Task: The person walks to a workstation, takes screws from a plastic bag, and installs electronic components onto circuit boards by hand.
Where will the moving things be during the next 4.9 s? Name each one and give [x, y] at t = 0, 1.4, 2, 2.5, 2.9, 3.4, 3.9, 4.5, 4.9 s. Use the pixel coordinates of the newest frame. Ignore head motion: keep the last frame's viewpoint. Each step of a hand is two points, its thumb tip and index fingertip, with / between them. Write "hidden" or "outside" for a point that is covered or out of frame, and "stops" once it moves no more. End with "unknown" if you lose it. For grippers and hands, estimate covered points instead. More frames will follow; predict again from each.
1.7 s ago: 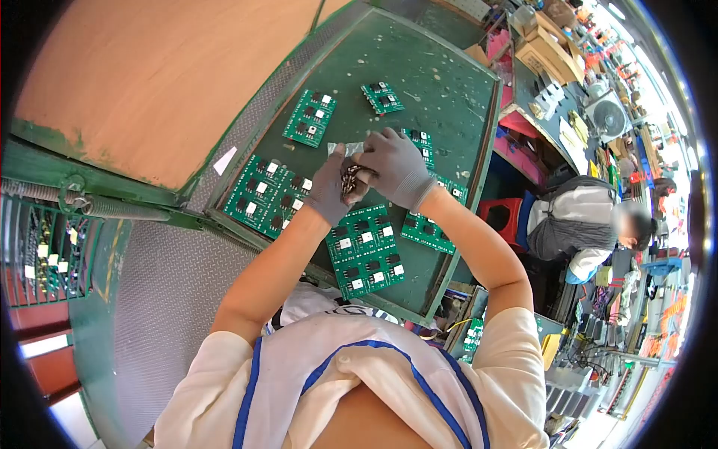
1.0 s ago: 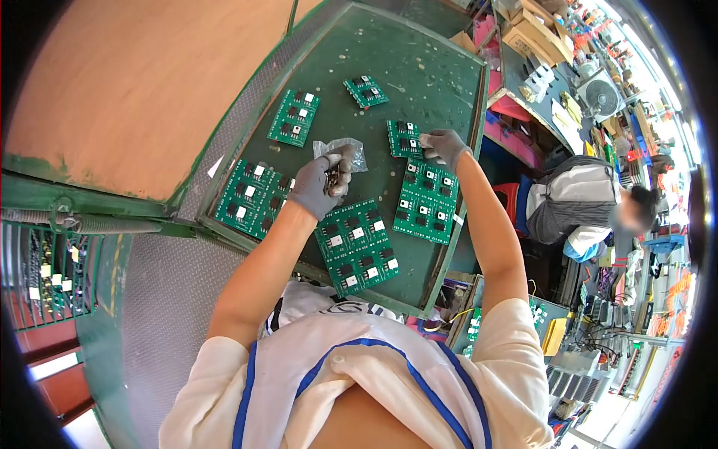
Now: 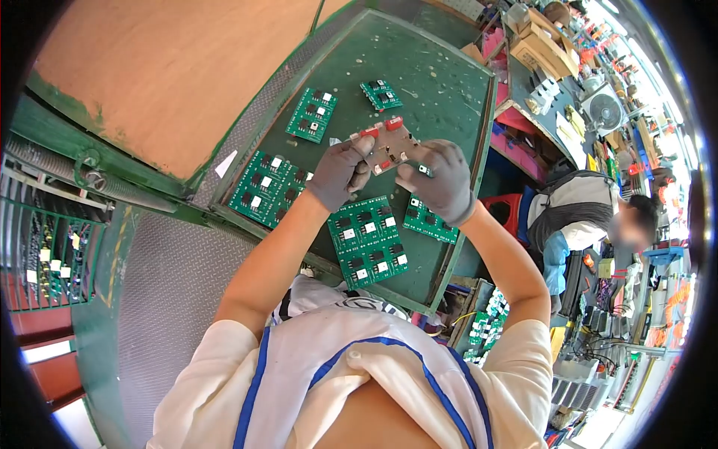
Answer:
small two-module circuit board: [387, 145] [404, 183] [408, 186] [407, 197] [399, 169] [400, 157] [407, 165] [415, 194] [419, 200]
left hand: [366, 134]/[373, 153] [393, 178]/[401, 171] [397, 180]/[406, 175] [397, 191]/[410, 182] [388, 164]/[398, 175] [384, 168]/[401, 159] [382, 165]/[402, 167] [401, 189]/[410, 189] [408, 197]/[421, 187]
right hand: [408, 173]/[411, 165] [405, 157]/[414, 150] [407, 157]/[410, 150] [413, 168]/[408, 162] [400, 160]/[400, 142] [383, 200]/[382, 186] [380, 205]/[375, 196] [452, 162]/[448, 153] [446, 171]/[443, 166]

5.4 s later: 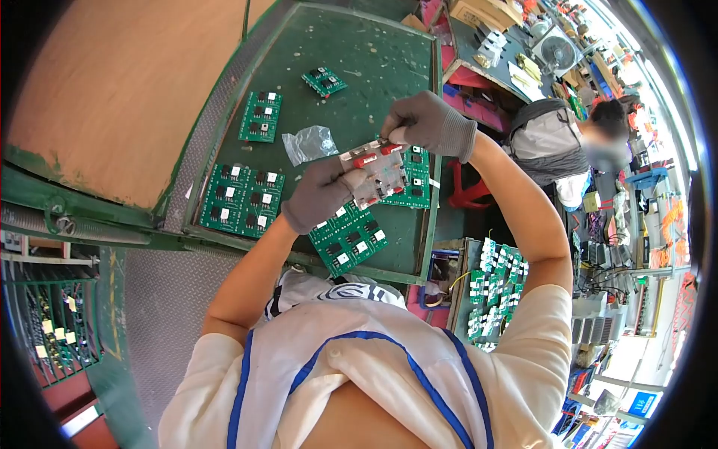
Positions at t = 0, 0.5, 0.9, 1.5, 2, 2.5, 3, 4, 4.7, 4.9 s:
small two-module circuit board: [375, 172] [368, 171] [366, 166] [369, 166] [367, 161] [366, 166] [366, 175] [354, 171] [358, 169] [356, 163]
left hand: [361, 173]/[373, 161] [351, 174]/[364, 162] [347, 168]/[361, 158] [344, 165]/[357, 157] [336, 157]/[352, 147] [342, 168]/[355, 152] [346, 177]/[360, 158] [327, 170]/[343, 156] [328, 167]/[342, 155] [333, 159]/[344, 148]
right hand: [396, 137]/[389, 134] [386, 140]/[387, 136] [380, 135]/[385, 132] [379, 130]/[379, 125] [377, 114]/[356, 105] [391, 132]/[379, 133] [397, 142]/[382, 141] [404, 115]/[373, 123] [388, 128]/[366, 121] [381, 131]/[367, 131]

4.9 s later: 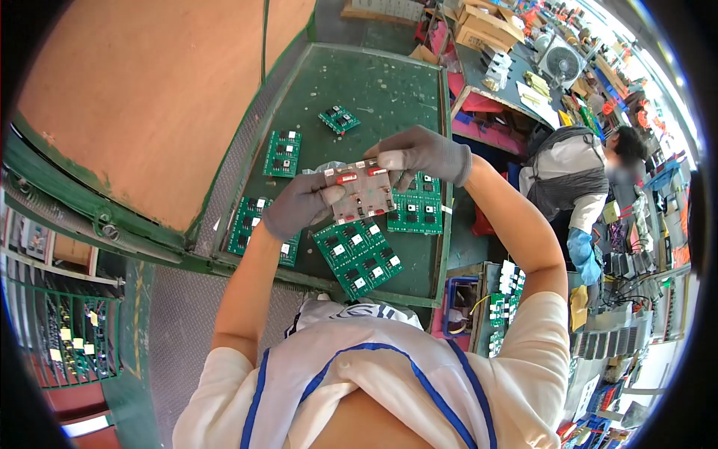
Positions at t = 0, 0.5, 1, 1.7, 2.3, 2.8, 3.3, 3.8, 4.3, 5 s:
small two-module circuit board: [360, 191] [402, 120] [397, 131] stops
large six-module circuit board: [416, 204] [416, 204] [416, 204] [416, 204] [410, 204] [421, 170] [391, 192] [393, 217] [386, 217] [392, 222]
handful of small metal components: hidden [305, 202] [336, 197] [357, 193] [356, 208] [356, 220] hidden hidden hidden hidden
left hand: [342, 189]/[353, 180] [301, 182]/[314, 181] [324, 169]/[351, 175] [361, 168]/[370, 173] [347, 181]/[363, 184] [356, 181]/[380, 200] [365, 177]/[382, 186] [367, 216]/[380, 210] [374, 226]/[382, 215] [381, 233]/[379, 226]
right hand: [380, 162]/[371, 163] [407, 126]/[410, 119] [370, 157]/[369, 147] [383, 162]/[382, 158] [425, 184]/[419, 182] [433, 171]/[430, 166] [423, 231]/[412, 225] [403, 162]/[401, 155] [389, 162]/[387, 155] [396, 173]/[395, 165]

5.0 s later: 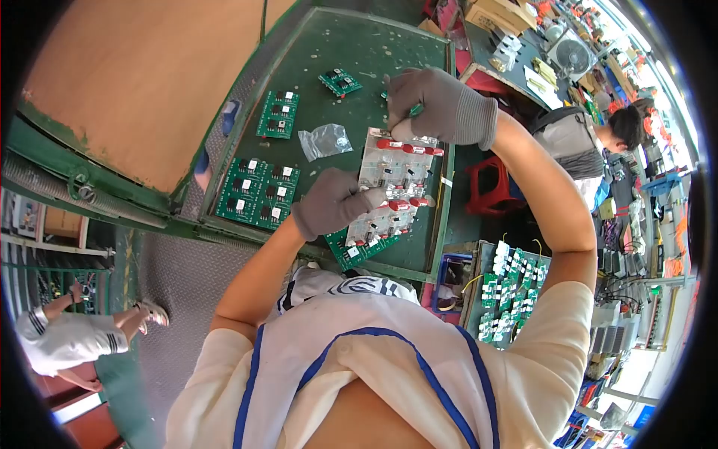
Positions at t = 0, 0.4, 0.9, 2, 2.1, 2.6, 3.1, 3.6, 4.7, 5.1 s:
large six-module circuit board: [394, 187] [396, 186] [397, 186] [420, 176] [419, 176] [422, 174] [432, 172] [439, 175] [424, 178] [423, 179]
handful of small metal components: hidden hidden hidden [361, 171] [368, 170] [386, 168] [390, 160] [409, 159] hidden hidden
left hand: [381, 199]/[379, 192] [378, 196]/[377, 190] [368, 190]/[377, 188] [356, 147]/[373, 144] [363, 150]/[381, 145] [380, 148]/[403, 145] [385, 142]/[401, 140] [407, 139]/[430, 141] [419, 165]/[422, 173] [416, 168]/[421, 175]
right hand: [402, 135]/[401, 126] [395, 134]/[397, 126] [387, 123]/[389, 118] [438, 154]/[434, 148] [437, 154]/[433, 147] [433, 155]/[432, 141] [455, 140]/[444, 142] [464, 151]/[467, 142] [446, 147]/[448, 148] [447, 151]/[449, 152]

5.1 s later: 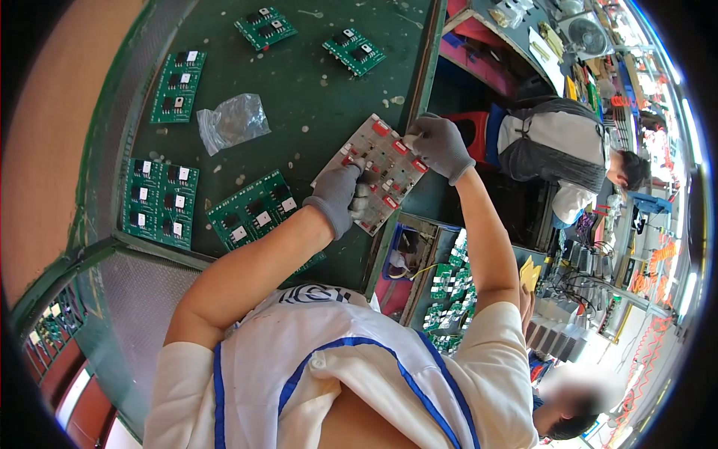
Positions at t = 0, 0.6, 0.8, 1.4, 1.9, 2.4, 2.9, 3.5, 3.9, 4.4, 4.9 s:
left hand: [360, 160]/[366, 174] [359, 158]/[367, 175] [360, 156]/[365, 173] [359, 158]/[369, 176] [355, 158]/[367, 172] [359, 156]/[388, 171] [369, 174]/[376, 174] [378, 170]/[375, 185] [377, 167]/[370, 183] [374, 166]/[378, 180] [372, 164]/[377, 179]
right hand: [412, 138]/[415, 138] [416, 145]/[416, 145] [415, 145]/[415, 147] [420, 152]/[415, 147] [428, 139]/[423, 135] [416, 153]/[414, 144] [376, 192]/[376, 174] [442, 158]/[440, 160] [432, 162]/[431, 163] stops

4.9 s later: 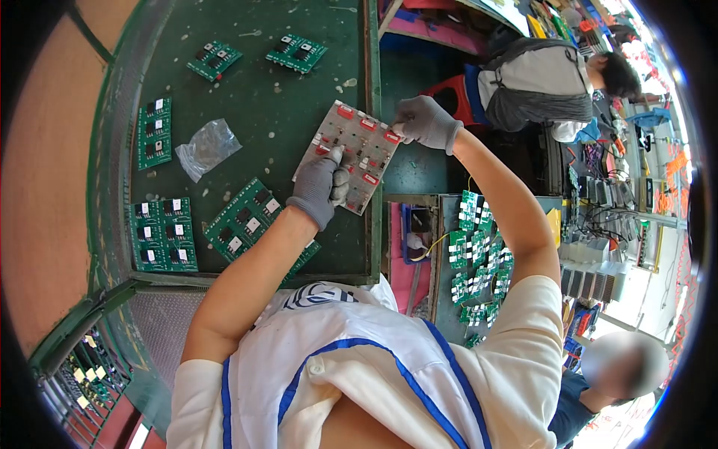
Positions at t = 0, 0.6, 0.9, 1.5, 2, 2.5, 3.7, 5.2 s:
large six-module circuit board: [348, 156] [348, 156] [349, 155] [350, 154] [338, 150] [338, 150] [301, 137] [305, 131]
handful of small metal components: hidden hidden hidden [328, 179] [341, 203] [332, 207] hidden hidden
left hand: [337, 147]/[346, 160] [337, 148]/[347, 159] [333, 147]/[345, 157] [322, 145]/[344, 155] [328, 153]/[347, 170] [327, 166]/[347, 177] [262, 154]/[270, 150] [333, 178]/[348, 175]
right hand: [396, 131]/[400, 131] [397, 129]/[396, 121] [398, 129]/[388, 112] [396, 122]/[389, 104] [346, 192]/[347, 182] [347, 187]/[343, 175] [337, 109]/[339, 101] [340, 127]/[341, 122]

